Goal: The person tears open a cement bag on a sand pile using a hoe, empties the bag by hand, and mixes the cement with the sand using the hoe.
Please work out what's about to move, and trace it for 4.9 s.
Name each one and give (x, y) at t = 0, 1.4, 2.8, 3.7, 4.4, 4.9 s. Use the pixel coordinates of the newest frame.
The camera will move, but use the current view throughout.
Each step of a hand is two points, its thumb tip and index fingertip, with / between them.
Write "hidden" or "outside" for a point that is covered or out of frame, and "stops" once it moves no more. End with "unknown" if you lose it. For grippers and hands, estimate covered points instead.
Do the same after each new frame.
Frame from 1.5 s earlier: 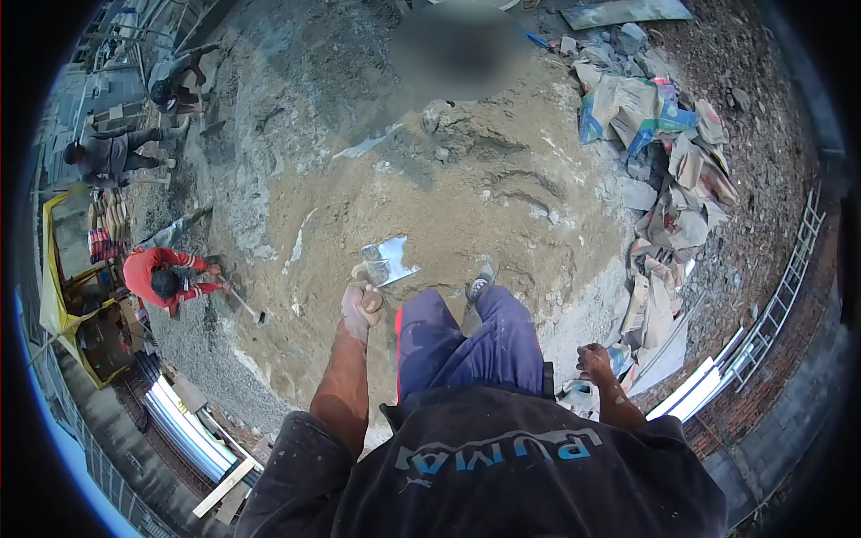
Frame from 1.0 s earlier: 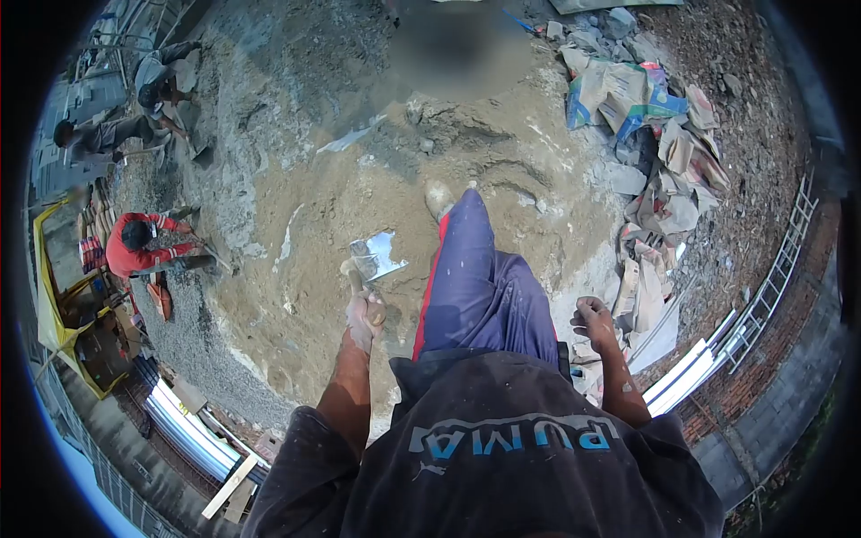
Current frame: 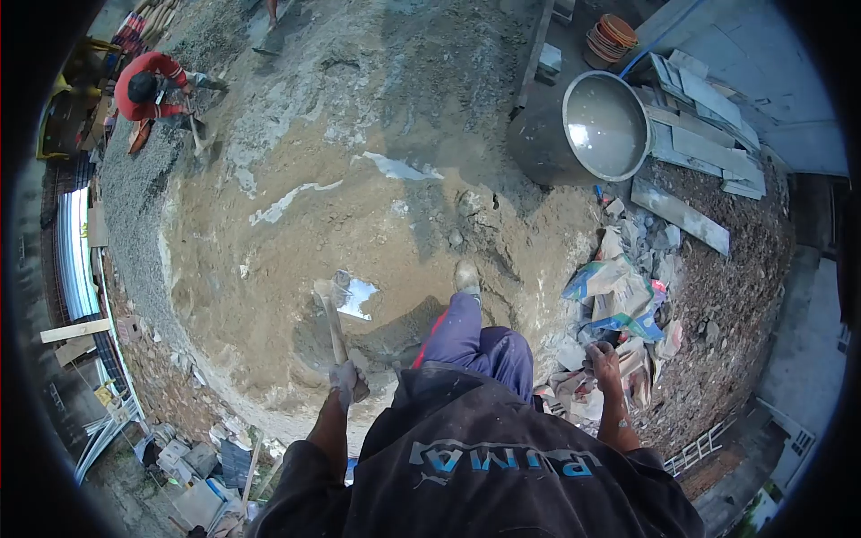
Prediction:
wooden-handled hoe: (335, 330) (343, 313) (391, 247) (374, 236) (373, 162) (406, 132)
left hand: (352, 361)/(354, 365) (374, 325)/(374, 331) (402, 232)/(407, 232) (369, 219)/(376, 216) (368, 149)/(374, 147) (404, 118)/(406, 117)
right hand: (592, 346)/(591, 348) (530, 172)/(536, 173) (417, 91)/(413, 91) (413, 158)/(404, 162) (407, 99)/(397, 101) (433, 79)/(425, 82)

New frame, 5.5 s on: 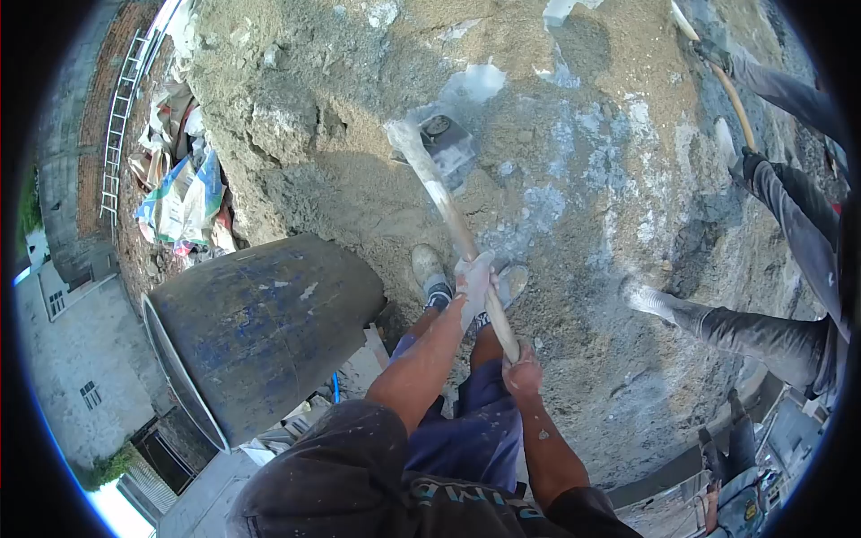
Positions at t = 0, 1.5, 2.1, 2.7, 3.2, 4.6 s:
wooden-handled hoe: (452, 219) (380, 136) (455, 238) (568, 288) (569, 322) (463, 268)
left hand: (490, 252)/(485, 262) (396, 154)/(389, 166) (473, 251)/(473, 255) (574, 311)/(569, 314) (576, 374)/(568, 377) (480, 266)/(475, 269)
right hand: (506, 356)/(521, 341) (440, 278)/(461, 261) (461, 354)/(479, 351) (540, 405)/(541, 408) (526, 447)/(544, 444) (480, 355)/(495, 346)

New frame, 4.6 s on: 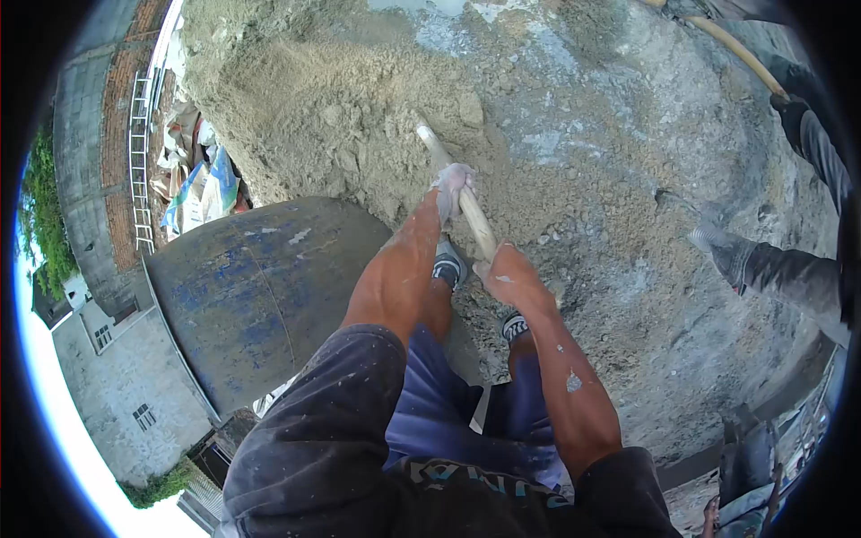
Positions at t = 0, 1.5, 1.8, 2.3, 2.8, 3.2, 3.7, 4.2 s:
wooden-handled hoe: (445, 167) (357, 58) (456, 129) (635, 387) (208, 47) (280, 53) (427, 136) (609, 355)
left hand: (474, 171)/(467, 174) (378, 63)/(376, 68) (475, 142)/(474, 143) (654, 412)/(650, 417) (236, 34)/(235, 48) (304, 53)/(307, 59) (453, 155)/(453, 160) (634, 376)/(628, 382)
right hand: (480, 266)/(502, 257) (376, 164)/(398, 157) (488, 246)/(510, 241) (616, 522)/(629, 511) (337, 160)/(337, 141) (334, 132)/(347, 116) (470, 242)/(479, 234) (598, 514)/(617, 499)

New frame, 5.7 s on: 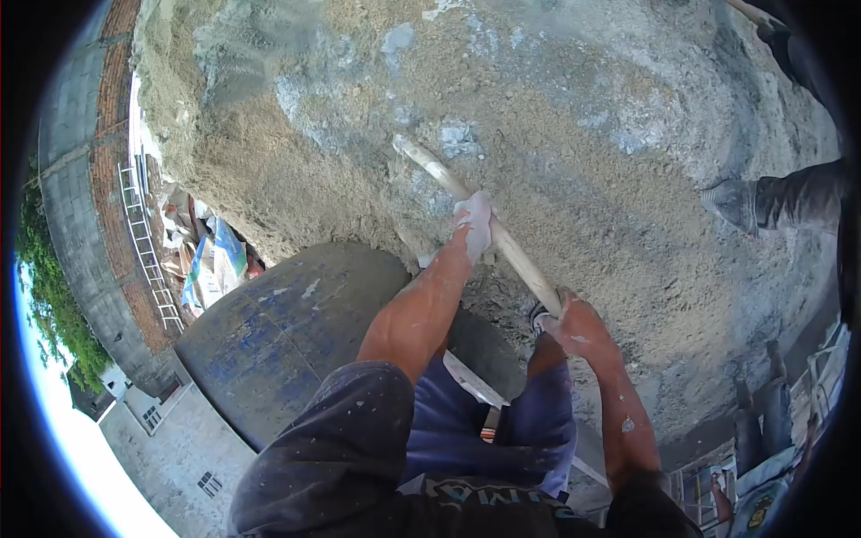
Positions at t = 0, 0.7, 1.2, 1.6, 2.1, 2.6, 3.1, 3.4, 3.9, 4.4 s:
wooden-handled hoe: (457, 192) (199, 98) (357, 106) (461, 168) (659, 344) (272, 136) (343, 61) (382, 89) (544, 210) (613, 323)
left hand: (486, 195)/(485, 200) (227, 80)/(228, 94) (381, 119)/(383, 125) (481, 183)/(486, 189) (684, 350)/(678, 360) (301, 123)/(301, 141) (372, 76)/(367, 84) (417, 122)/(414, 123) (561, 210)/(557, 212) (646, 348)/(639, 353)
right hand: (545, 322)/(560, 300) (365, 207)/(369, 169) (389, 211)/(408, 202) (508, 276)/(525, 267) (681, 466)/(693, 450) (430, 297)/(438, 265) (371, 151)/(389, 141) (393, 184)/(412, 185) (599, 351)/(607, 349) (619, 476)/(630, 466)

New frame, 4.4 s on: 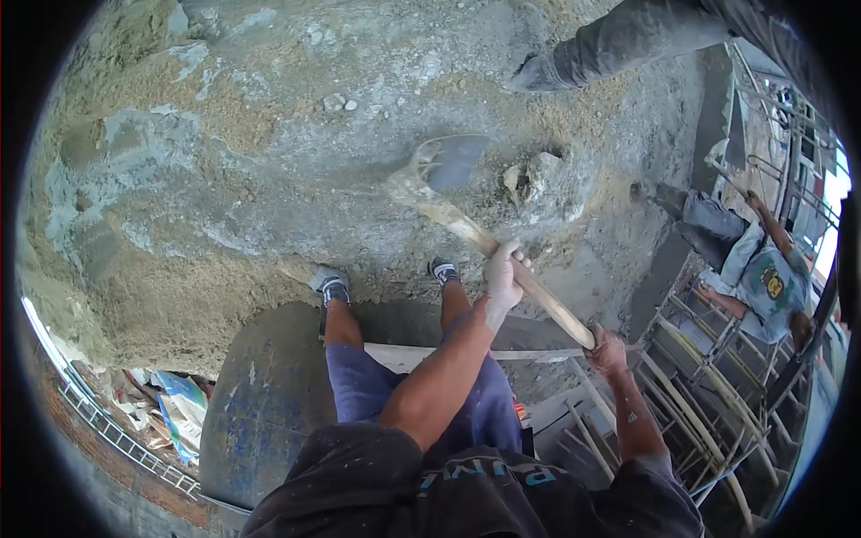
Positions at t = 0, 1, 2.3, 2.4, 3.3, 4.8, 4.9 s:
wooden-handled hoe: (479, 238) (211, 268) (104, 239) (124, 230) (418, 237) (215, 215) (249, 228)
left hand: (515, 240)/(514, 248) (243, 264)/(247, 267) (108, 227)/(112, 233) (136, 223)/(136, 230) (432, 223)/(433, 233) (252, 220)/(255, 224) (287, 228)/(289, 233)
right hand: (587, 346)/(591, 333) (279, 321)/(289, 315) (187, 274)/(189, 250) (195, 275)/(199, 256) (532, 339)/(535, 322) (263, 298)/(273, 290) (293, 302)/(303, 298)

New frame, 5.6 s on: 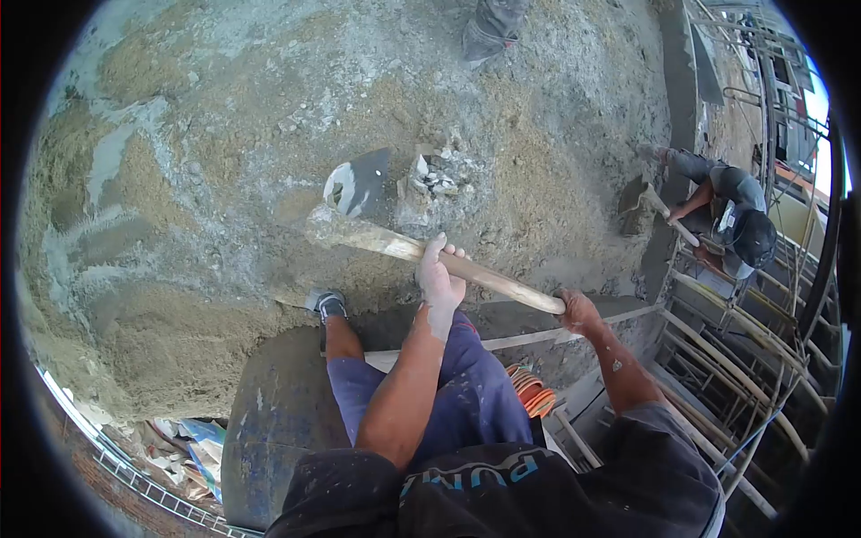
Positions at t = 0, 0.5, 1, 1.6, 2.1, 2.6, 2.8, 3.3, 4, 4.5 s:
wooden-handled hoe: (410, 252) (51, 367) (165, 231) (288, 229) (442, 231) hidden (64, 379) (159, 295) (308, 216) (219, 283)
left hand: (439, 237)/(439, 244) (51, 353)/(50, 349) (189, 229)/(197, 230) (331, 210)/(330, 214) (474, 223)/(474, 231) unknown
right hand: (557, 313)/(556, 297) (166, 339)/(153, 313) (214, 275)/(227, 261) (358, 276)/(379, 272) (585, 327)/(590, 312) (145, 365)/(136, 333) (133, 369)/(130, 348) (214, 334)/(222, 317) (472, 289)/(475, 260) (420, 321)/(412, 294)

